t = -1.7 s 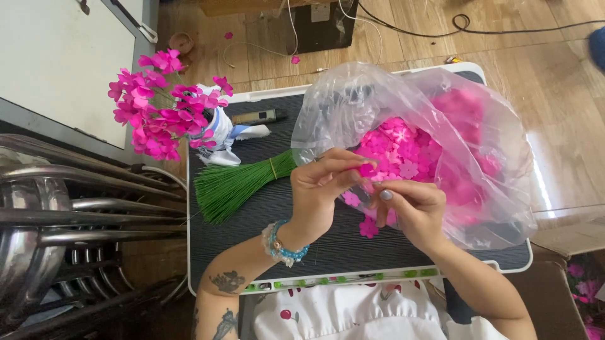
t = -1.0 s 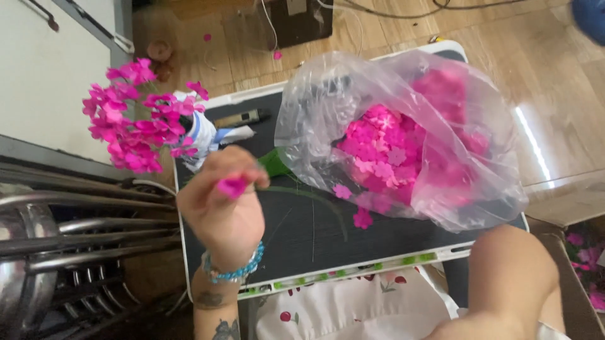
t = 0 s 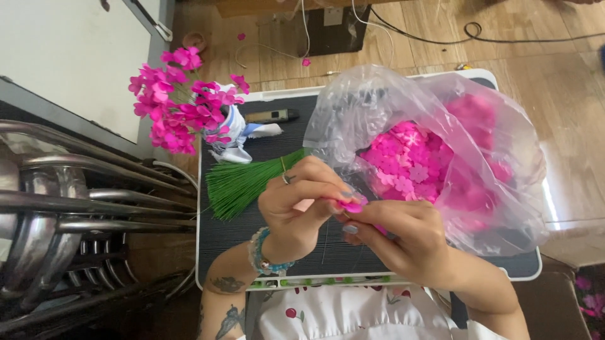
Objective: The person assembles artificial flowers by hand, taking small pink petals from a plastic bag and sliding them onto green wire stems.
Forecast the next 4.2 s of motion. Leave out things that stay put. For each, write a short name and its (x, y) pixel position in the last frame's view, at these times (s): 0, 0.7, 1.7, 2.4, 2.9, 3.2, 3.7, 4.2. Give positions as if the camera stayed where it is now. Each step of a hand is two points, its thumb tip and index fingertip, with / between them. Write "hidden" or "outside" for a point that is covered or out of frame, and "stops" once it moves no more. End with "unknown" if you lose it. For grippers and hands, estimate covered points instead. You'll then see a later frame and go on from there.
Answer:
pink flower on green wire stem: (352, 204) (354, 177) (368, 236) (353, 277) (356, 311) (367, 299) (334, 270) (49, 120)
left hand: (338, 201)/(345, 200) (336, 209)/(349, 157) (361, 238)/(365, 225) (335, 268)/(346, 263) (336, 303)/(350, 292) (356, 289)/(357, 287) (314, 285)/(328, 268) (48, 116)/(46, 111)
right hand: (351, 225)/(346, 216) (372, 205)/(367, 199) (371, 224)/(369, 229) (373, 258)/(352, 249) (364, 292)/(354, 294) (382, 294)/(368, 275) (352, 256)/(346, 254) (387, 167)/(372, 164)

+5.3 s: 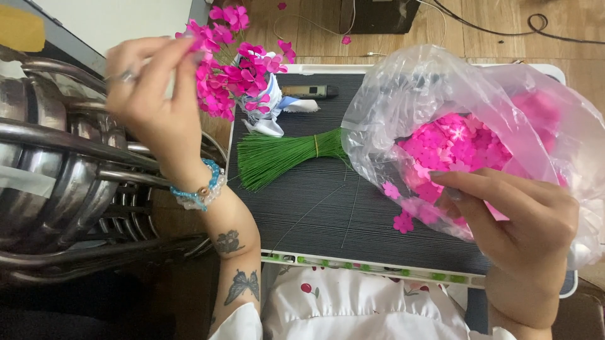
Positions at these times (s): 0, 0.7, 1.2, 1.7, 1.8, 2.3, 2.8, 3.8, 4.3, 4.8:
thin green wire stem: hidden hidden hidden hidden hidden (388, 116) (430, 197) (445, 219) (512, 203) (533, 206)
left hand: (194, 40)/(190, 34) (333, 121)/(338, 121) (319, 126)/(324, 134) (334, 121)/(339, 130) (349, 107)/(352, 117) (378, 105)/(379, 96) (423, 201)/(413, 196) (435, 254)/(436, 227) (424, 202)/(422, 193) (430, 213)/(390, 211)
right hand: (463, 178)/(443, 180) (502, 185)/(475, 181) (514, 204)/(505, 198) (515, 207)/(507, 200) (515, 205)/(507, 199) (478, 186)/(467, 182) (437, 193)/(437, 184) (460, 233)/(450, 221) (418, 208)/(442, 192) (461, 227)/(443, 196)

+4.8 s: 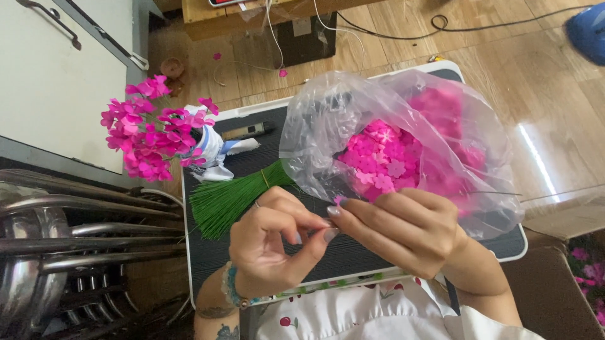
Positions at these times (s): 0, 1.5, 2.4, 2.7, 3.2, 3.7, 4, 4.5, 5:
thin green wire stem: (402, 203) hidden (394, 184) (394, 187) (390, 188) (379, 186) (362, 181) (403, 153) (363, 184)
small pink flower petal: hidden hidden hidden hidden (354, 137) (321, 174) (301, 171) (279, 183) (261, 237)
left hand: (331, 230)/(294, 238) (368, 153)/(383, 147) (365, 153)/(369, 147) (364, 149)/(367, 144) (351, 147)/(354, 140) (314, 185)/(326, 176) (306, 182)/(307, 178) (294, 207)/(282, 183) (271, 254)/(271, 236)
right hand: (355, 236)/(338, 212) (395, 238)/(375, 231) (433, 206)/(428, 197) (434, 215)/(428, 199) (428, 214)/(423, 201) (424, 200)/(412, 192) (399, 193)/(389, 183) (438, 164)/(432, 158) (400, 189)/(393, 186)

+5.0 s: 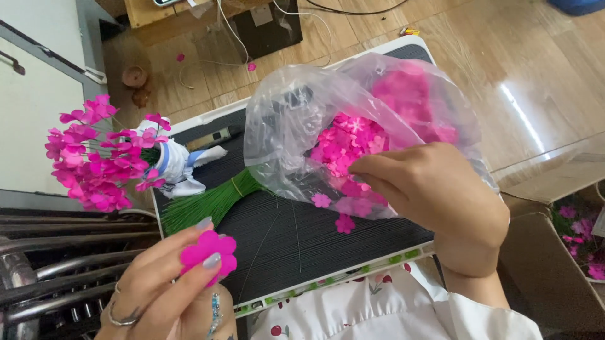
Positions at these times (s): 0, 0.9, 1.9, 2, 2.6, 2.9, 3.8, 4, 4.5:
thin green wire stem: (326, 178) (321, 263) (334, 202) (329, 214) (303, 223) (307, 202) (301, 208) (307, 208) (311, 228)
small pink flower petal: (209, 257) (256, 276) (263, 217) (271, 220) (281, 223) (278, 222) (242, 237) (249, 234) (297, 236)
left hand: (222, 273)/(221, 253) (266, 301)/(253, 279) (254, 217)/(254, 216) (263, 222)/(264, 222) (272, 231)/(267, 229) (263, 222)/(234, 214) (223, 227)/(193, 198) (230, 230)/(205, 189) (280, 227)/(249, 217)
right hand: (364, 177)/(357, 175) (369, 244)/(347, 235) (346, 193)/(337, 195) (345, 190)/(333, 197) (322, 216)/(311, 217) (314, 202)/(305, 204) (317, 207)/(305, 207) (331, 204)/(314, 207) (289, 262)/(290, 223)

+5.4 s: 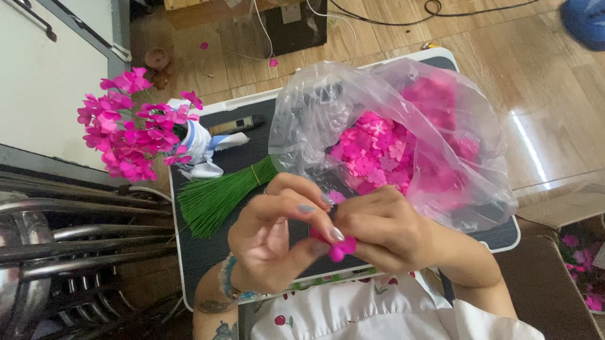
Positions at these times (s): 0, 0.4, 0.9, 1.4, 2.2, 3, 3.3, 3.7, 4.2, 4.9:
small pink flower petal: (338, 246) (340, 238) (334, 231) (327, 211) (336, 231) (334, 231) (329, 238) (331, 229) (324, 235) (326, 237)
left hand: (327, 244)/(307, 214) (333, 286)/(333, 230) (319, 228)/(325, 223) (307, 205)/(318, 203) (321, 231)/(327, 220) (323, 231)/(327, 219) (324, 237)/(327, 228) (334, 232)/(332, 218) (331, 244)/(337, 238) (313, 237)/(318, 222)
right hand: (345, 244)/(340, 244) (343, 245)/(340, 255) (340, 232)/(331, 252) (341, 211)/(322, 229) (343, 219)/(340, 218) (350, 215)/(353, 218) (340, 223)/(334, 225) (341, 219)/(341, 222) (340, 225)/(339, 227) (339, 225)/(341, 226)

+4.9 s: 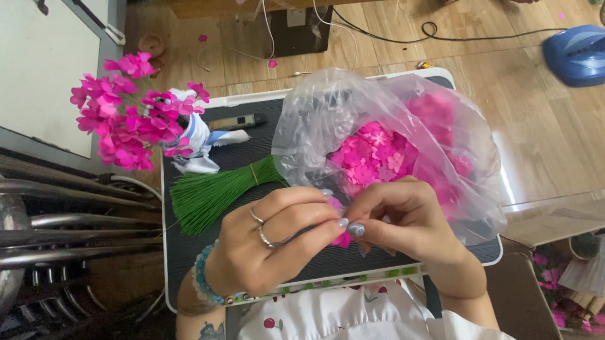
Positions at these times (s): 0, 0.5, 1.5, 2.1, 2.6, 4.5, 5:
thin green wire stem: hidden hidden hidden (338, 220) (46, 120) hidden hidden
small pink flower petal: (341, 237) (335, 221) (334, 241) (302, 228) (6, 148) (123, 90) (130, 93)
left hand: (335, 235)/(339, 221) (327, 222)/(332, 207) (326, 238)/(332, 231) (308, 231)/(297, 223) (14, 142)/outside (106, 93)/(123, 82) (120, 104)/(134, 81)
right hand: (351, 227)/(351, 227) (353, 212)/(354, 212) (346, 237)/(344, 235) (357, 217)/(355, 209) (395, 152)/(389, 154) unknown

